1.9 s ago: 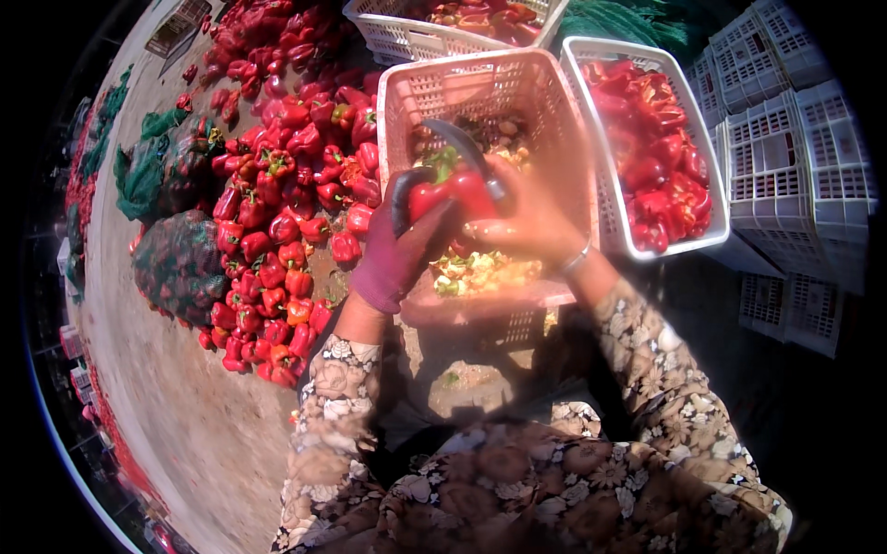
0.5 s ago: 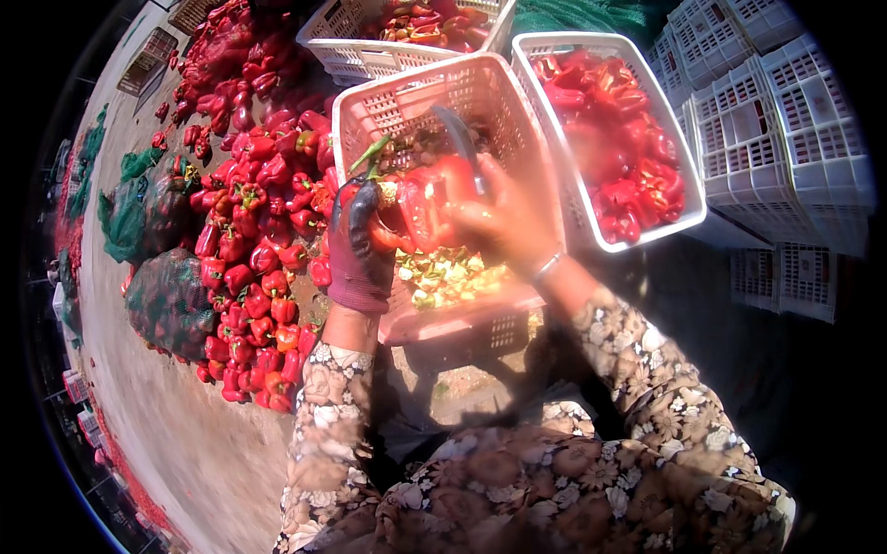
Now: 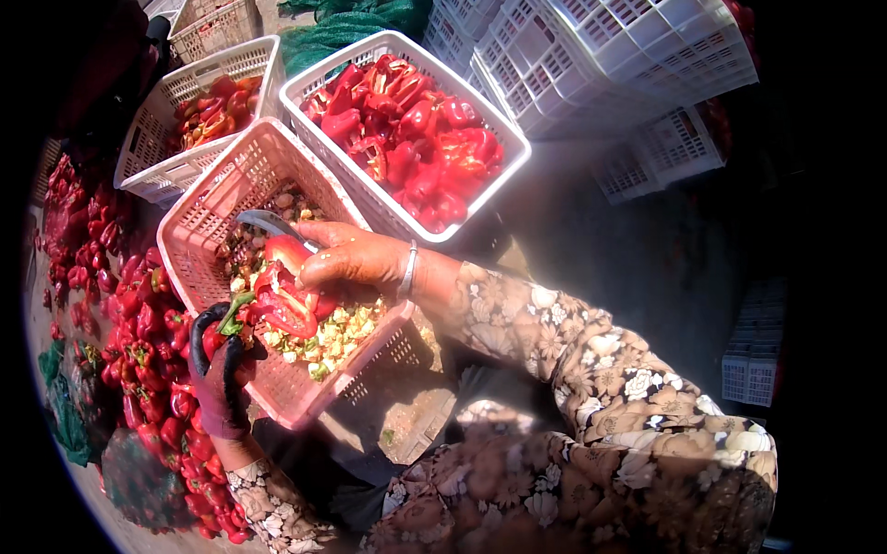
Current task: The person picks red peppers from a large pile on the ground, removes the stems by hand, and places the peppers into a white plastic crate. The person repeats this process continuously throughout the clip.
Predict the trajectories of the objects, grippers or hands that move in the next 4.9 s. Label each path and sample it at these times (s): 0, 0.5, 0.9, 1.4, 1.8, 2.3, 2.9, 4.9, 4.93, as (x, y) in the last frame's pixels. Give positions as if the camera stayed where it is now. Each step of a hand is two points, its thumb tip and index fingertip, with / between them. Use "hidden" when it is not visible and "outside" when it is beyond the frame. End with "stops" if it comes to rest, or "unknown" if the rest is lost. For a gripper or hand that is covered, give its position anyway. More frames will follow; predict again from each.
curved knife: (281, 229) (286, 208) (291, 193) (297, 174) (216, 281) (240, 217) (234, 278) (245, 343) (244, 344)
red pepper with long green stem: (272, 301) (219, 353) (230, 347) (248, 355) (245, 360) (236, 350) (220, 337) hidden hidden
left hand: (222, 340)/(233, 319) (192, 346)/(205, 328) (218, 339)/(222, 329) (254, 337)/(224, 312) (236, 341)/(223, 324) (233, 338)/(203, 321) (185, 343)/(196, 312) (270, 480)/(253, 482) (270, 480)/(255, 482)
right hand: (299, 278)/(286, 250) (496, 138)/(509, 109) (506, 155)/(512, 144) (323, 205)/(326, 197) (233, 333)/(232, 319) (258, 274)/(250, 252) (239, 322)/(241, 306) (261, 351)/(261, 343) (261, 353)/(261, 345)

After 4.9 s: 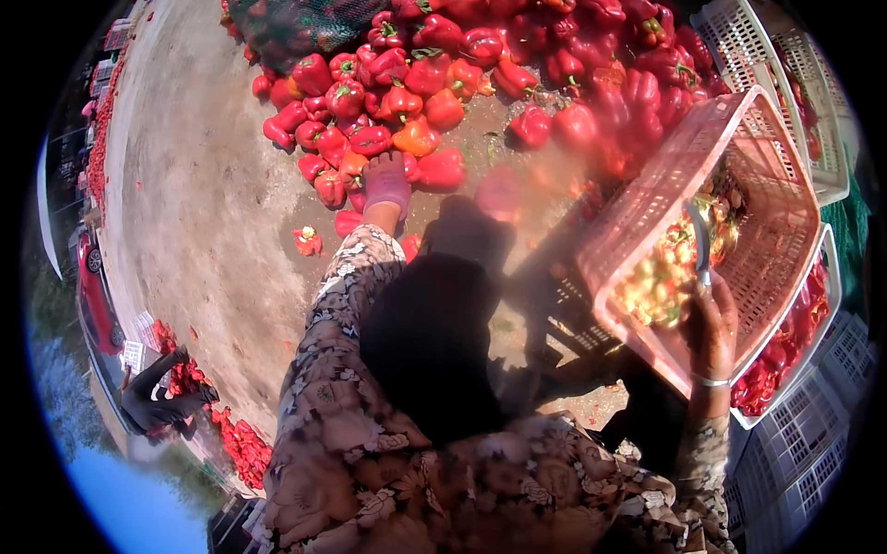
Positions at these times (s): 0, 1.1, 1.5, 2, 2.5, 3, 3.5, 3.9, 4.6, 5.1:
curved knife: (701, 247) (800, 310) (765, 297) (818, 306) (814, 289) (807, 279) (800, 265) (802, 278) (796, 286) (830, 318)
large red bell pepper: hidden (764, 289) (781, 224) (790, 259) (783, 286) (780, 284) (766, 259) (756, 292) (756, 305) (784, 323)
left hand: (405, 181)/(394, 159) (760, 299)/(768, 266) (782, 218)/(779, 197) (747, 241)/(766, 238) (779, 308)/(794, 255) (764, 296)/(792, 291) (764, 271)/(751, 225) (752, 304)/(759, 243) (746, 312)/(762, 258) (757, 246)/(757, 208)
right hand: (704, 286)/(700, 272) (773, 354)/(769, 338) (748, 331)/(743, 320) (789, 333)/(787, 309) (779, 319)/(784, 295) (785, 312)/(779, 303) (769, 308)/(766, 291) (764, 315)/(780, 296) (764, 330)/(786, 320) (790, 341)/(803, 317)

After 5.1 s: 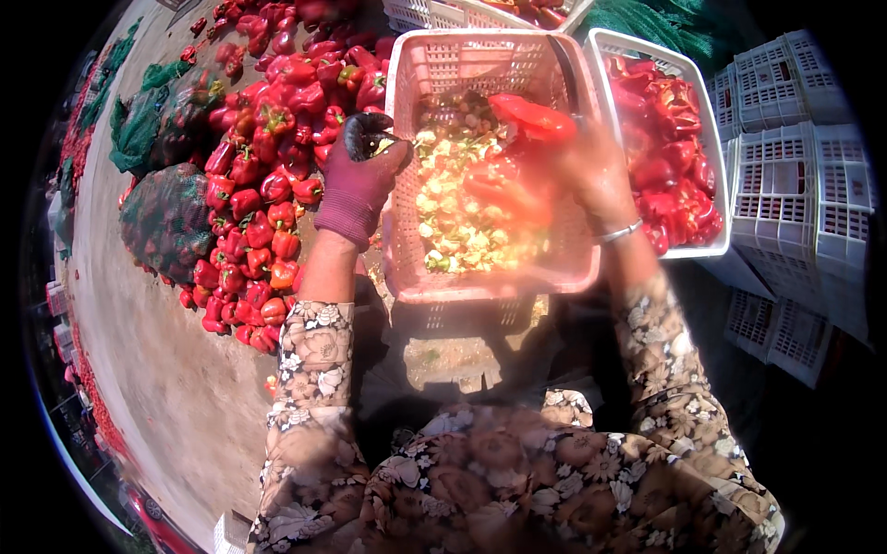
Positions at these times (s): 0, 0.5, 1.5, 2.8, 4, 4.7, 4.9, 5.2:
curved knife: (570, 86) (493, 123) (563, 144) (634, 46) (515, 136) (427, 129) (441, 129) (461, 99)
large red bell pepper: (524, 152) (491, 193) (455, 150) (607, 83) hidden hidden hidden hidden
red bell pepper: hidden hidden hidden hidden (393, 148) (395, 138) (411, 147) (428, 119)
left hand: (417, 150)/(402, 130) (477, 201)/(482, 162) (385, 133)/(380, 121) (492, 170)/(475, 147) (401, 145)/(384, 145) (381, 140)/(369, 110) (401, 153)/(381, 121) (424, 129)/(400, 103)
right hand: (545, 154)/(548, 123) (499, 181)/(495, 145) (541, 172)/(546, 153) (616, 84)/(618, 80) (510, 175)/(520, 161) (437, 179)/(444, 171) (445, 177)/(458, 178) (462, 150)/(475, 153)

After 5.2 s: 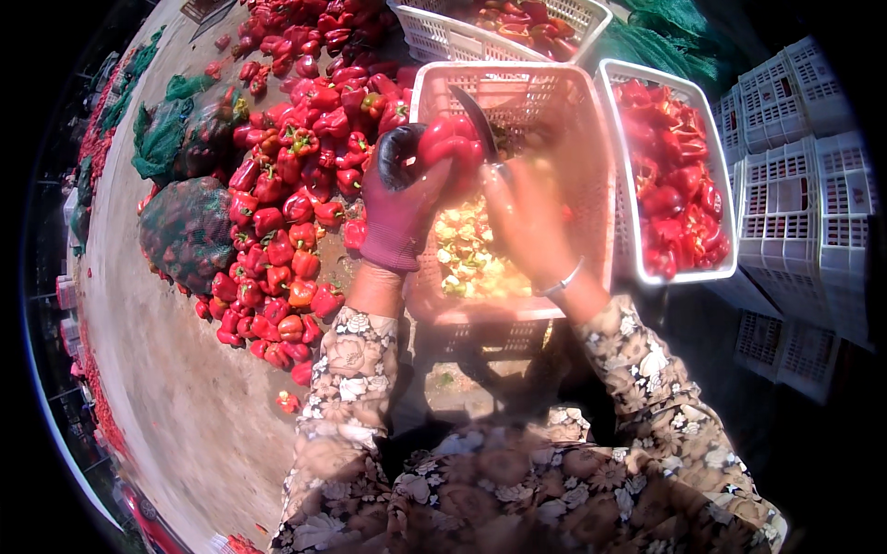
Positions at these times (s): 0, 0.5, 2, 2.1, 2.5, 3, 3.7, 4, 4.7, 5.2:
curved knife: (482, 132) (455, 193) (537, 108) (539, 105) (504, 122) (507, 133) (527, 131) (552, 128) (608, 119) (583, 112)
red bell pepper: (452, 150) (436, 153) (473, 169) (477, 161) (448, 159) (459, 171) (467, 170) (459, 168) (478, 168) (478, 182)
left hand: (448, 158)/(427, 133) (426, 145)/(406, 134) (438, 167)/(437, 132) (400, 157)/(439, 136) (457, 172)/(437, 141) (477, 183)/(443, 148) (483, 185)/(453, 146) (470, 187)/(457, 165) (490, 196)/(467, 165) (489, 199)/(480, 184)
right hand: (483, 179)/(495, 183) (457, 216)/(459, 210) (512, 182)/(512, 151) (516, 179)/(515, 141) (512, 179)/(512, 159) (492, 199)/(502, 166) (512, 208)/(517, 176) (536, 194)/(536, 173) (583, 176)/(587, 156) (567, 157)/(576, 148)

